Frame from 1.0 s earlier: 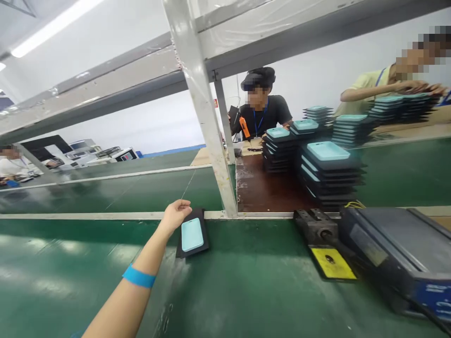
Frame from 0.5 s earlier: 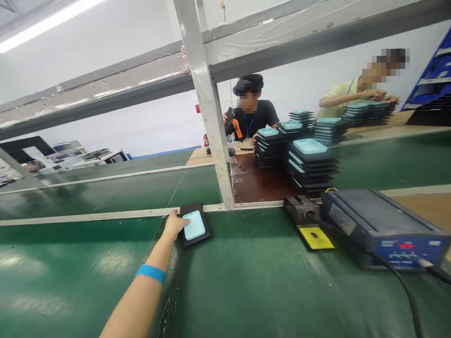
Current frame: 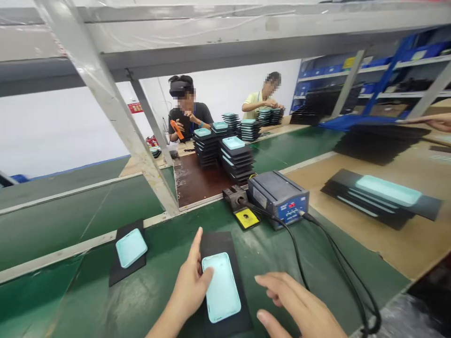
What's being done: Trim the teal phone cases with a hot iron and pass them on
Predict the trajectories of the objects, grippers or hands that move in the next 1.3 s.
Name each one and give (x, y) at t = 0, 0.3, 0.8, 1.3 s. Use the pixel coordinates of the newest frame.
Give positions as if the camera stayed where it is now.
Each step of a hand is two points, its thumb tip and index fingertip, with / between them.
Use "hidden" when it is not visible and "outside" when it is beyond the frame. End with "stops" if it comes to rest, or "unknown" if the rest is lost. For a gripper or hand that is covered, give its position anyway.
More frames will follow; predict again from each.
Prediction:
left hand: (211, 267)/(199, 231) (206, 257)/(205, 240) (206, 252)/(209, 243) (205, 254)/(209, 243)
right hand: (266, 307)/(261, 282) (303, 285)/(294, 268) (268, 229)/(270, 207) (258, 212)/(256, 207)

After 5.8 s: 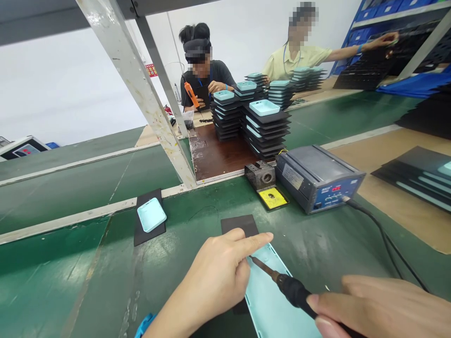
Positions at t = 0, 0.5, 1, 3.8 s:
teal phone case: (276, 300) (276, 299) (251, 263) (224, 161)
teal phone case: (151, 214) (151, 214) (151, 214) (210, 257)
black foam pad: (149, 218) (149, 218) (149, 218) (209, 259)
black-handled soldering iron: hidden hidden (320, 244) (278, 257)
left hand: (236, 259)/(274, 237) (235, 256)/(271, 235) (228, 238)/(238, 216) (190, 246)/(197, 239)

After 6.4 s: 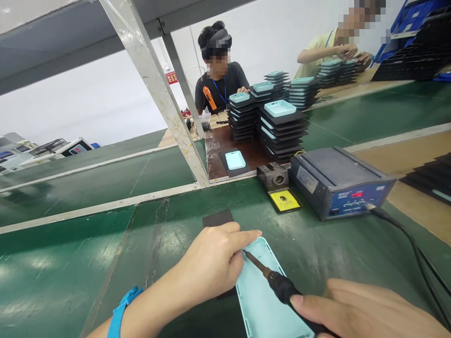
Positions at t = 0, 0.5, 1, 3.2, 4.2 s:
teal phone case: (268, 294) (265, 292) (226, 249) (234, 153) (234, 153)
black-handled soldering iron: hidden hidden (292, 253) hidden (306, 195)
left hand: (232, 249)/(263, 236) (228, 248)/(258, 234) (208, 229)/(223, 218) (229, 188)/(228, 171) (212, 228)/(214, 214)

